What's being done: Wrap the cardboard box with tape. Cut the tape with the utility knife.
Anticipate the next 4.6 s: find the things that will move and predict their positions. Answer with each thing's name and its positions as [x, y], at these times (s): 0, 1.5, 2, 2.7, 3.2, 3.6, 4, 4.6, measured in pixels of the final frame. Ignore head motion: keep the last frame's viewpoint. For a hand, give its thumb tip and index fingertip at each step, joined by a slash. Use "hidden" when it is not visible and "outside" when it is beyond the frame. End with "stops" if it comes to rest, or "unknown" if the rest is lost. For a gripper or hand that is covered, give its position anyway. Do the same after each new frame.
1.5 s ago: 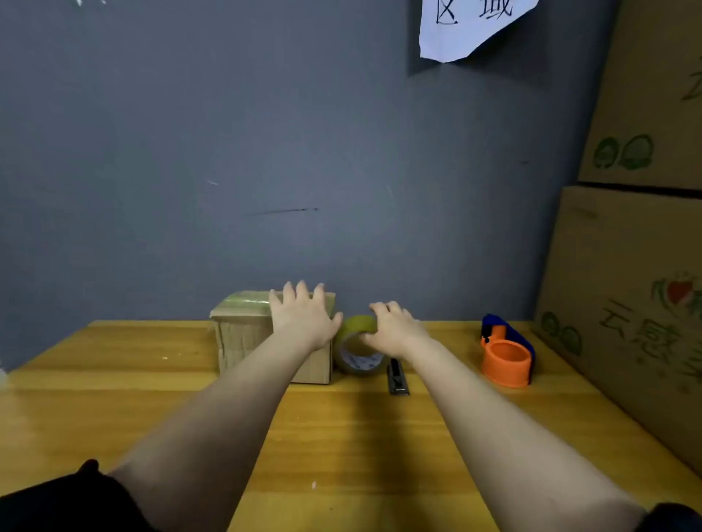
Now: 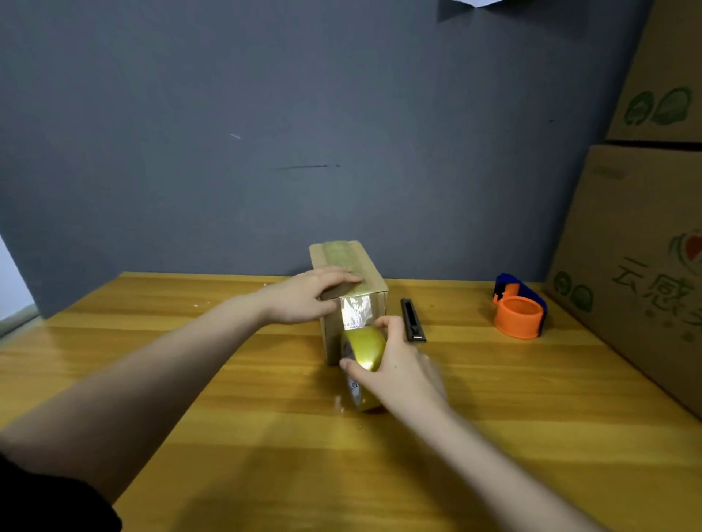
black and silver utility knife: [412, 320] [412, 320] [408, 316] [436, 337] [465, 337] [458, 340] [458, 344] [460, 353]
left hand: [338, 300]/[361, 277] [350, 278]/[364, 269] [353, 279]/[363, 264] [423, 268]/[442, 270] [473, 342]/[452, 320] [451, 345]/[461, 334] [453, 344]/[468, 334] [453, 342]/[460, 334]
right hand: [339, 353]/[376, 321] [416, 319]/[412, 324] [402, 321]/[431, 311] [429, 340]/[441, 345] [462, 350]/[451, 347] [451, 362]/[442, 355] [460, 350]/[455, 365] [452, 359]/[439, 358]

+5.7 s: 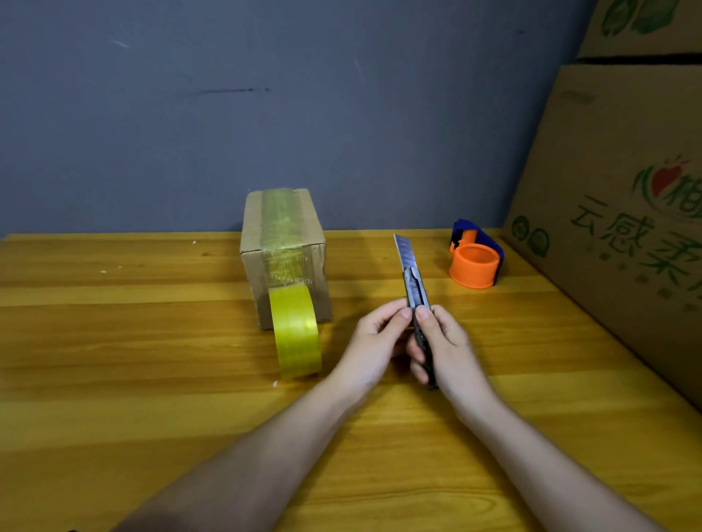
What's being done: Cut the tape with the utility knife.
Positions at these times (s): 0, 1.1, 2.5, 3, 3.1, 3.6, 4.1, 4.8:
black and silver utility knife: [418, 307] [413, 284] [334, 283] [324, 283] [321, 285] [323, 282] [320, 284] [328, 283]
left hand: [411, 312]/[427, 307] [395, 294]/[403, 265] [296, 299]/[261, 230] [294, 298]/[259, 230] [294, 298]/[259, 229] [296, 297]/[254, 227] stops
right hand: [416, 308]/[408, 323] [413, 275]/[395, 295] [342, 283]/[338, 297] [344, 294]/[358, 279] [342, 295]/[354, 278] [339, 292]/[338, 267] [345, 290]/[359, 274] [359, 289]/[365, 275]

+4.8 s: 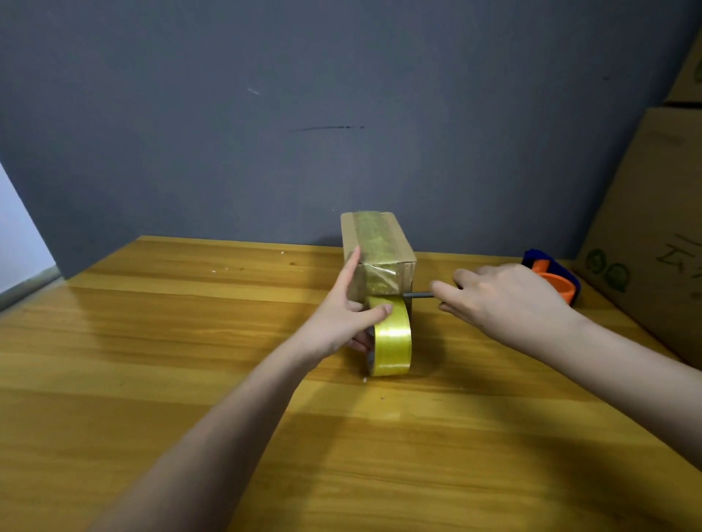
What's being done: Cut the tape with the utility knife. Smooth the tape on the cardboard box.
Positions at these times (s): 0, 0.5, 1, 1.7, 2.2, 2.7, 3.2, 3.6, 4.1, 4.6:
small cardboard box: [380, 265] [380, 265] [380, 265] [380, 265] [380, 265] [380, 265] [376, 269] [377, 271] [381, 281] [383, 297]
yellowish roll of packing tape: [389, 337] [388, 336] [404, 347] [494, 355] [496, 353] [504, 359] stops
black and silver utility knife: [432, 294] [452, 295] [483, 310] [581, 367] [576, 374] [580, 383] [583, 393] stops
left hand: [395, 306]/[358, 243] [391, 306]/[354, 243] [411, 335]/[389, 269] [526, 368]/[544, 328] [522, 397]/[535, 359] [464, 320]/[462, 300] [369, 237]/[383, 232] [372, 249]/[387, 245] [370, 258]/[391, 249] [391, 290]/[395, 262]
right hand: [449, 303]/[455, 291] [467, 310]/[476, 297] [483, 320]/[487, 317] [569, 379]/[582, 364] [566, 377]/[589, 371] [515, 299]/[509, 308] [388, 263]/[379, 287] [387, 275]/[387, 286] [393, 285]/[389, 301] [393, 315]/[385, 328]

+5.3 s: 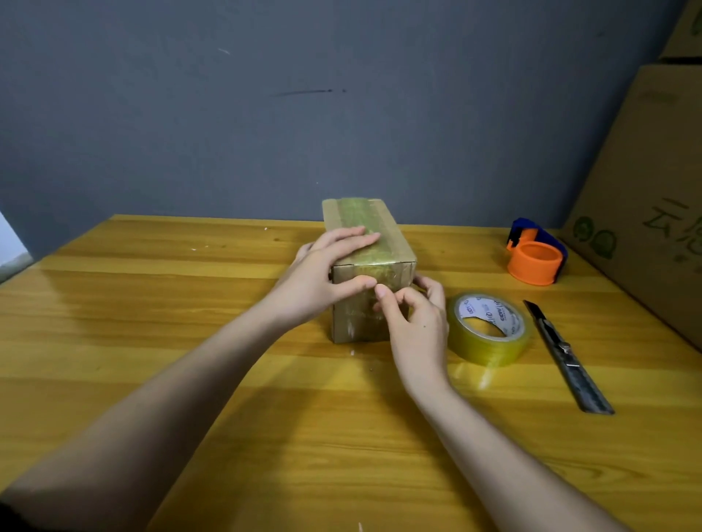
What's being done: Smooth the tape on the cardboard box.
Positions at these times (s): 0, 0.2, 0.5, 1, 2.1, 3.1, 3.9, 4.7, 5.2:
left hand: [377, 276]/[379, 229] [376, 284]/[379, 230] [373, 297]/[380, 230] [363, 248]/[376, 235] [382, 259]/[382, 239] [376, 294]/[377, 237] [369, 287]/[375, 235] [360, 262]/[374, 234] [364, 299]/[371, 237]
right hand: [378, 288]/[378, 314] [375, 299]/[382, 325] [400, 288]/[410, 311] [373, 259]/[373, 229] [390, 257]/[381, 232] [370, 301]/[379, 234] [366, 290]/[382, 234] [366, 267]/[379, 237] [367, 298]/[379, 236]

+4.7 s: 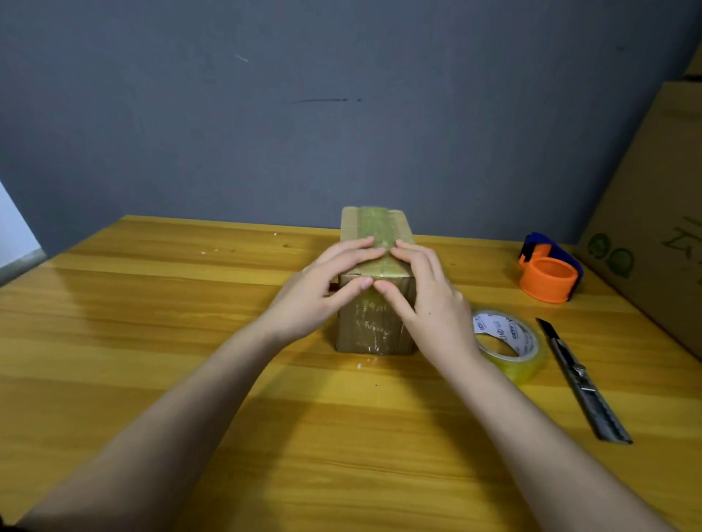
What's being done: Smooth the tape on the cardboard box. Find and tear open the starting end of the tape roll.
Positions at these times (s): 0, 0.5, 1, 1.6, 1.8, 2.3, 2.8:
small cardboard box: [375, 280] [377, 280] [371, 272] [367, 266] stops
yellowish roll of packing tape: [503, 344] [503, 344] [503, 344] [503, 344] [503, 344] [498, 341] [475, 307]
left hand: [370, 275]/[386, 247] [373, 312]/[383, 249] [365, 301]/[367, 235] [365, 296]/[344, 212] [371, 285]/[348, 199] [513, 402]/[498, 358] [498, 332]/[487, 307]
right hand: [376, 280]/[390, 249] [376, 311]/[390, 248] [371, 294]/[386, 236] [368, 285]/[390, 222] [379, 271]/[404, 212] [527, 281]/[518, 287] [499, 290]/[481, 276]

